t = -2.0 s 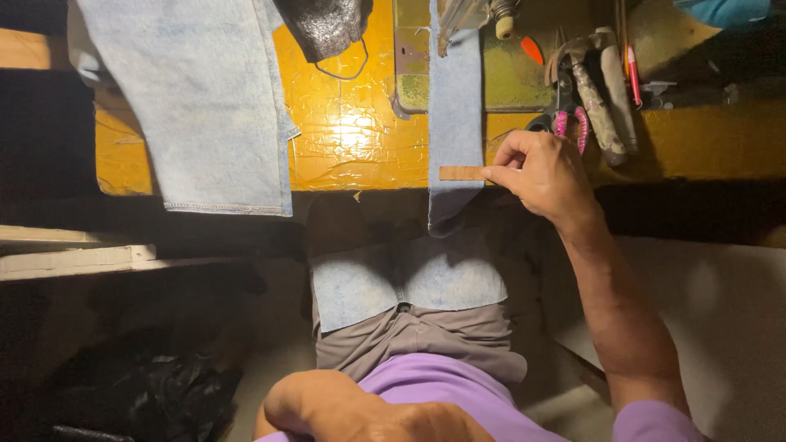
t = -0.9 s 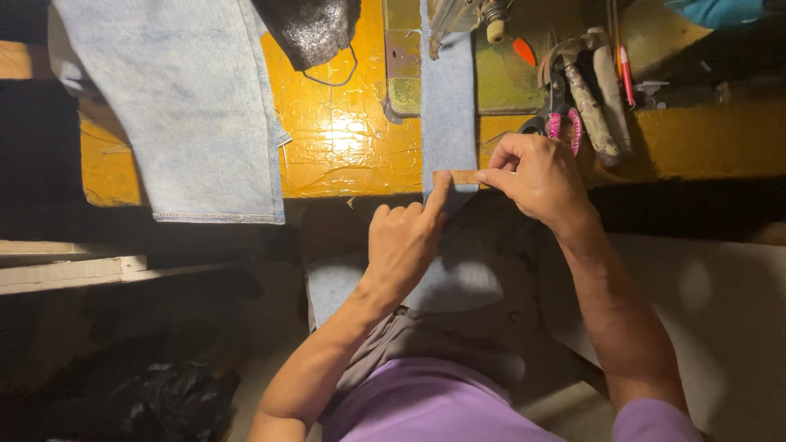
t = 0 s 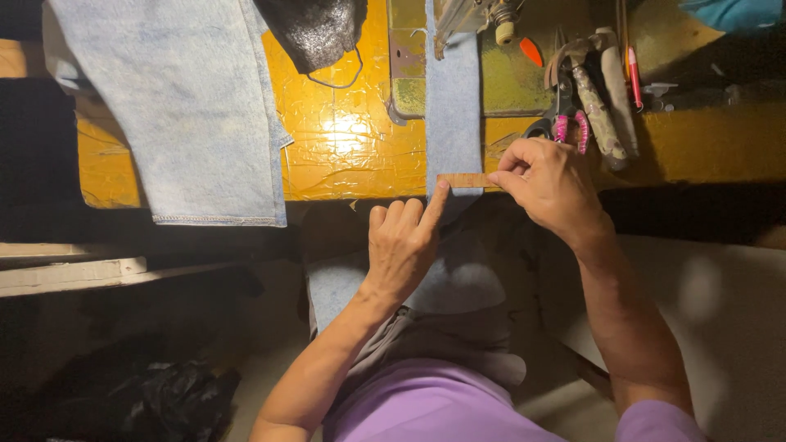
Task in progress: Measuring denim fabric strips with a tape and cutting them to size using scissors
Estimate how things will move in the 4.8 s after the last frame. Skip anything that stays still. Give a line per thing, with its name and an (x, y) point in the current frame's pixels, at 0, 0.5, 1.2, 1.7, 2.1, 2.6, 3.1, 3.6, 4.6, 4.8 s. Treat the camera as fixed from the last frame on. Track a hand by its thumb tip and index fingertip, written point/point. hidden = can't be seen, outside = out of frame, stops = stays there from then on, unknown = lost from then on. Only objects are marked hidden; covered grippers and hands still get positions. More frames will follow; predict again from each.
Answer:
tan measuring tape: (476, 180) (479, 181) (490, 182) (463, 182) (458, 183) (489, 182) (478, 185) (480, 223) (462, 217) (464, 211)
orange tailor's chalk: (532, 52) (532, 52) (526, 53) (451, 164) (449, 168) (493, 78) (528, 49) stops
right hand: (502, 176)/(504, 173) (502, 170)/(507, 166) (539, 51)/(538, 61) (457, 162)/(455, 151) (453, 161)/(449, 157) (503, 70)/(496, 81) (502, 196)/(485, 174) (489, 214)/(467, 191) (452, 212)/(457, 186) (453, 202)/(456, 176)

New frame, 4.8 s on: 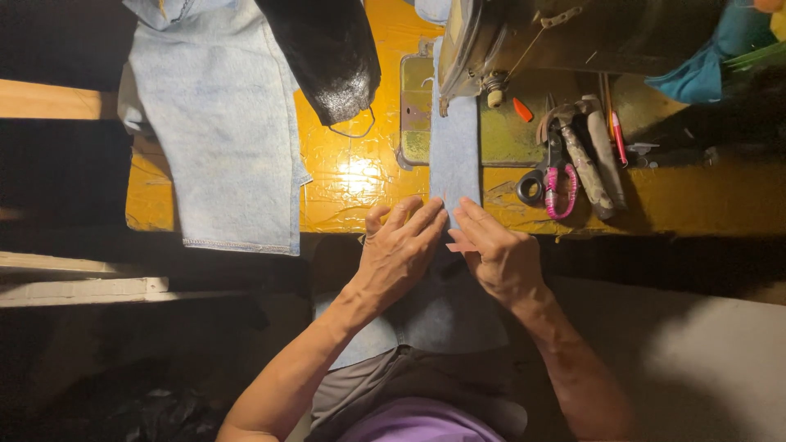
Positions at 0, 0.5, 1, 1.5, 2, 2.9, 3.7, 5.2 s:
light blue denim strip: (454, 163) (455, 149) (456, 137) (455, 125) (457, 140) (452, 156) stops
tan measuring tape: (462, 247) (458, 224) (462, 200) (462, 174) (474, 155) hidden (463, 291) (452, 289)
left hand: (433, 236)/(444, 217) (439, 215)/(444, 190) (442, 201)/(443, 165) (446, 177)/(444, 142) (437, 164)/(440, 134) (443, 240)/(444, 248) (441, 249)/(442, 246) (445, 246)/(448, 252)
right hand: (452, 237)/(455, 215) (452, 213)/(454, 191) (457, 192)/(453, 167) (457, 165)/(451, 143) (470, 158)/(468, 146) (481, 243)/(484, 215) (448, 271)/(458, 246) (466, 261)/(454, 236)

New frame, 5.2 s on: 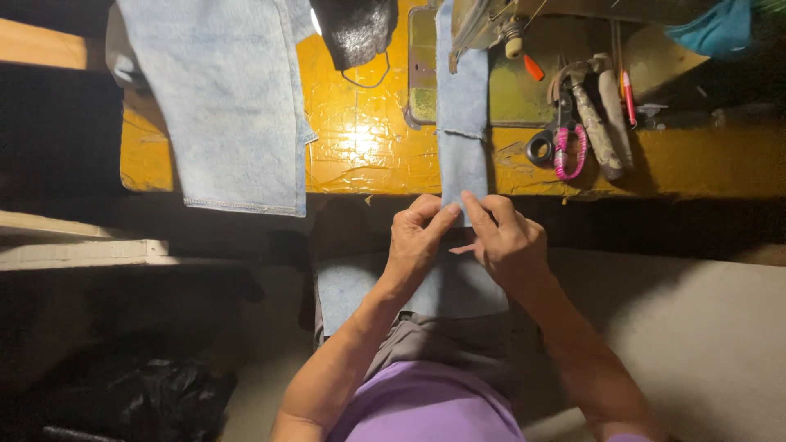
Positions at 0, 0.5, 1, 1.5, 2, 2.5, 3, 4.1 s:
tan measuring tape: (464, 249) (475, 252) (477, 251) (476, 252) (462, 252) (513, 153) (483, 143) (479, 142)
left hand: (456, 207)/(459, 214) (469, 121)/(457, 133) (483, 147)/(469, 144) (454, 134)/(449, 145) (472, 154)/(481, 147) (453, 173)/(472, 152) (446, 167)/(473, 132) (448, 170)/(456, 139)
right hand: (478, 221)/(467, 196) (489, 208)/(474, 198) (492, 209)/(477, 195) (492, 211)/(476, 198) (479, 219)/(482, 237) (513, 153)/(522, 155) (481, 130)/(486, 140) (493, 143)/(489, 138)

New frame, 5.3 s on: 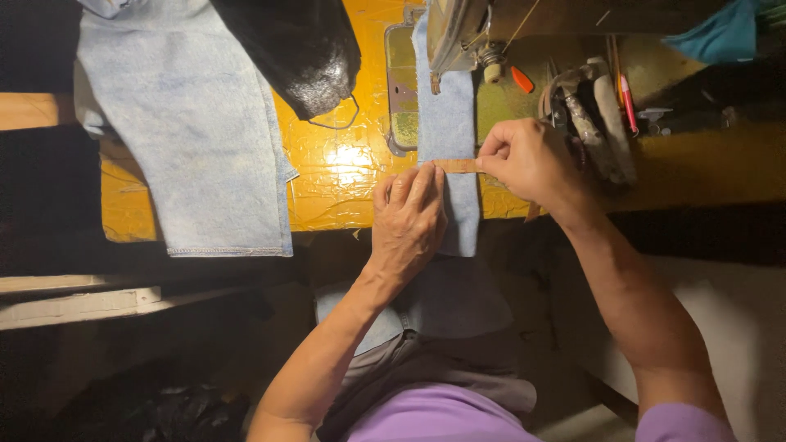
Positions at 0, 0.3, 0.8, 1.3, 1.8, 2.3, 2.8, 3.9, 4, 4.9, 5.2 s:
light blue denim strip: (447, 134) (447, 134) (447, 134) (447, 134) (447, 134) (447, 134) (447, 134) (452, 132) (450, 131) (449, 108) (447, 102)
tan measuring tape: (464, 166) (488, 169) (490, 172) (460, 167) (455, 167) (456, 167) (463, 170) (455, 195) (454, 194) (450, 155) (446, 143)
orange tailor's chalk: (522, 80) (519, 83) (514, 88) (449, 150) (445, 148) (446, 136) (494, 91) stops
left hand: (437, 202)/(441, 171) (435, 201)/(439, 169) (433, 201)/(440, 169) (435, 203)/(439, 171) (435, 202)/(439, 170) (435, 201)/(440, 171) (437, 203)/(439, 172) (443, 199)/(443, 166) (440, 196)/(441, 164) (440, 162)/(435, 123) (437, 151)/(432, 111)
right hand: (483, 160)/(485, 157) (514, 91)/(519, 84) (521, 91)/(513, 91) (458, 143)/(453, 137) (443, 142)/(444, 138) (449, 128)/(444, 126) (474, 178)/(492, 177) (468, 199)/(452, 166) (467, 202)/(452, 167) (448, 155)/(446, 128) (450, 145)/(445, 115)

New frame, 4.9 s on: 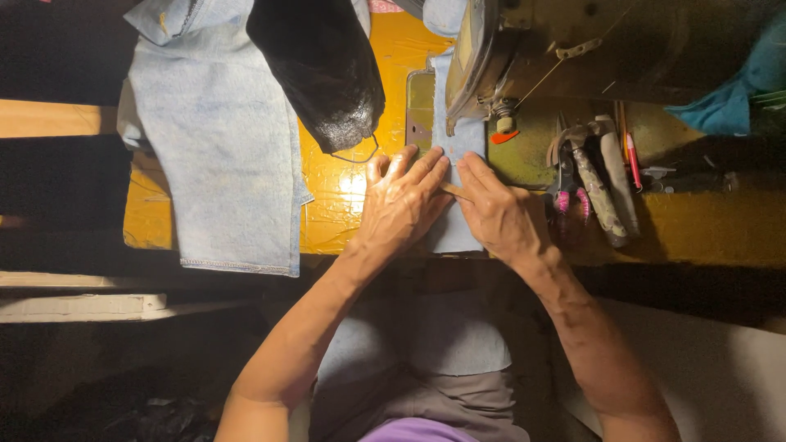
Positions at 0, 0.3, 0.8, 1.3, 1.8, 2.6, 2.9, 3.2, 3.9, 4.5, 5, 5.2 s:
tan measuring tape: (457, 192) (455, 180) (456, 162) (523, 163) (478, 216) (482, 184) (469, 201) (481, 200) (477, 198) (505, 202) (498, 203) (465, 201)
orange tailor's chalk: (504, 136) (504, 136) (504, 136) (504, 136) (504, 136) (504, 136) (504, 136) (504, 136) (504, 136) (499, 134) (498, 149) (467, 181)
left hand: (447, 197)/(445, 160) (445, 186)/(443, 149) (449, 168)/(444, 135) (431, 200)/(439, 173) (425, 218)/(437, 213) (431, 237)/(451, 217) (439, 230)/(454, 199) (441, 232)/(451, 201) (440, 230)/(451, 205) (434, 225)/(447, 201) (441, 232)/(448, 205) (442, 233)/(448, 205)
right hand: (456, 191)/(455, 165) (457, 182)/(455, 153) (461, 163)/(455, 139) (514, 173)/(526, 174) (482, 223)/(476, 203) (500, 187)/(497, 188) (482, 204)/(483, 197) (495, 201)/(497, 192) (498, 199)/(496, 191) (507, 141)/(508, 140) (499, 157)/(505, 155) (468, 183)/(464, 168)

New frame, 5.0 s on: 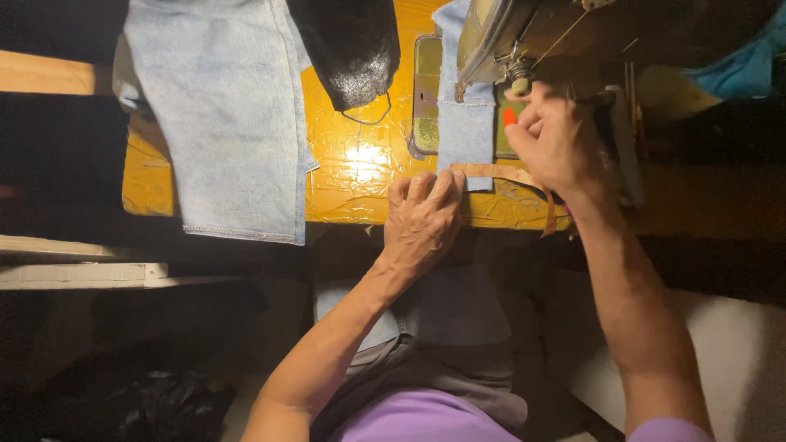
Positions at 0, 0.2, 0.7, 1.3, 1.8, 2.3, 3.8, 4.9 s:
light blue denim strip: (465, 109) (465, 109) (465, 109) (465, 109) (465, 109) (464, 111) (455, 80) (446, 56)
tan measuring tape: (508, 173) (475, 172) (466, 173) (479, 171) (520, 164) hidden hidden hidden
orange tailor's chalk: (510, 118) (478, 151) (459, 149) (487, 109) (505, 106) stops
left hand: (450, 204)/(458, 175) (450, 205)/(458, 176) (451, 205)/(457, 176) (450, 205)/(458, 176) (452, 205)/(459, 181) (443, 193)/(459, 178) (432, 138)/(451, 132) (429, 112)/(454, 95)
right hand: (509, 128)/(515, 126) (477, 154)/(474, 139) (463, 149)/(458, 135) (484, 107)/(487, 94) (539, 176)/(537, 168) (481, 190)/(463, 170) (576, 170)/(563, 151) (715, 185)/(716, 147)

